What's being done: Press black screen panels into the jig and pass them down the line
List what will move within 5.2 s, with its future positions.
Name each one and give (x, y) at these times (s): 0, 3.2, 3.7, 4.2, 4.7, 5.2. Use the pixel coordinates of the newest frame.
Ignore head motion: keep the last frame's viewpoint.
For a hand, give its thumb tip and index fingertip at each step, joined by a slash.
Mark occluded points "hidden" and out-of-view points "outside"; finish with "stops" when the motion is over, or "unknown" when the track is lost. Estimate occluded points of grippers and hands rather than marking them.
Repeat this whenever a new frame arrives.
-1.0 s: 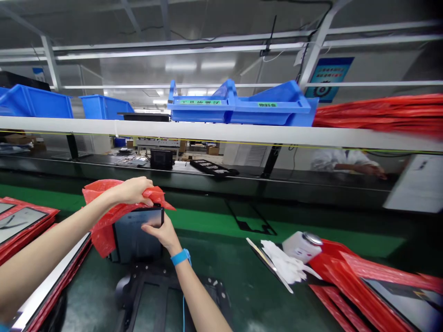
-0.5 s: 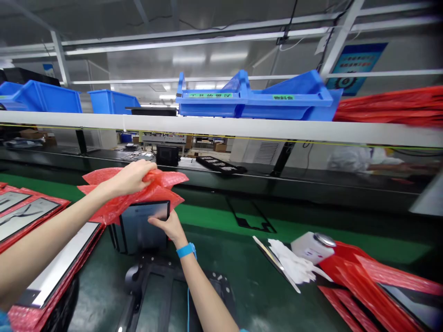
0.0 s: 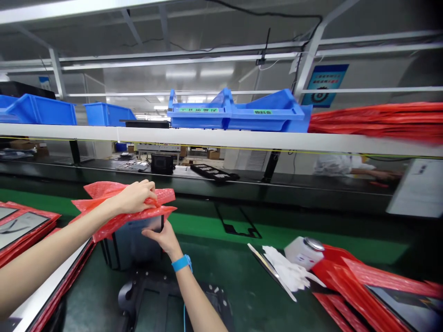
bunch of red bubble-wrap sleeves: (125, 205) outside outside hidden hidden hidden
stack of screen panels: (134, 242) (136, 233) (136, 234) (129, 234) (124, 229) (125, 228)
right hand: (142, 233)/(147, 225) (146, 226)/(153, 220) (145, 226)/(151, 216) (134, 252)/(156, 230) (120, 265)/(143, 242) (147, 239)/(143, 232)

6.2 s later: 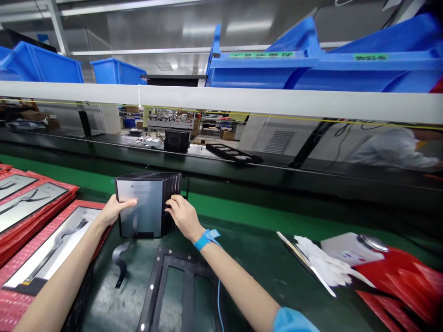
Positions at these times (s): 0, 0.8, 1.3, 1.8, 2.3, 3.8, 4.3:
right hand: (167, 207)/(166, 206) (170, 205)/(170, 204) (169, 205)/(168, 205) (175, 217)/(175, 218) (172, 205)/(170, 206) (176, 207)/(174, 209) (177, 202)/(176, 202)

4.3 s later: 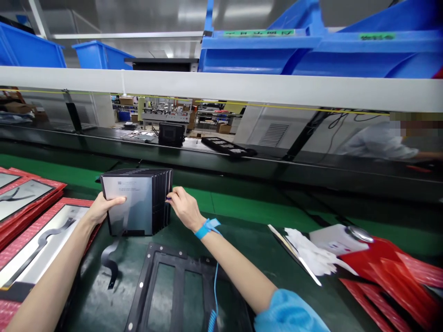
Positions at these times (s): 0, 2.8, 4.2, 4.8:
stack of screen panels: (135, 203) (161, 214) outside (292, 287)
left hand: (122, 195)/(123, 192) (143, 198)/(142, 192) unknown
right hand: (168, 198)/(167, 198) (171, 218)/(171, 181) outside outside

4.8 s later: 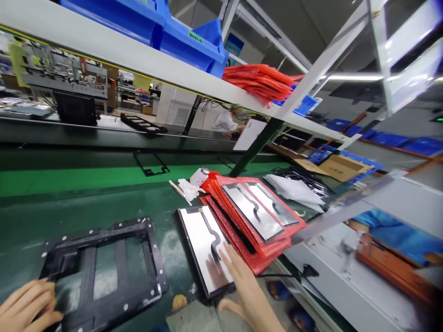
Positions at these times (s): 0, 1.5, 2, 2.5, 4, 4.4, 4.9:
black screen panel: hidden (104, 253) (103, 254) (100, 261) (105, 271) (107, 265) (101, 273)

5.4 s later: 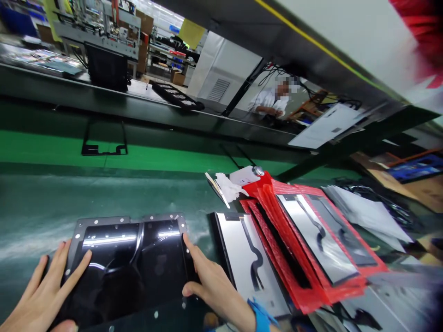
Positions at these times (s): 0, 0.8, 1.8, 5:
black screen panel: (130, 272) (119, 279) (116, 293) (126, 234)
left hand: (76, 297)/(85, 254) (64, 307)/(75, 264) (77, 302)/(72, 268) (65, 211)/(86, 222)
right hand: (184, 281)/(185, 231) (184, 286)/(184, 238) (150, 224)/(135, 214) (181, 208)/(180, 203)

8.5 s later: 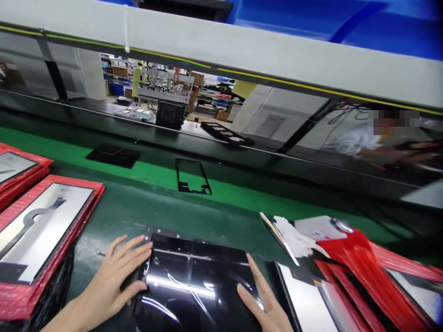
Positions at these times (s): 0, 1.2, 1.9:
black screen panel: (199, 288) (191, 279) (192, 287)

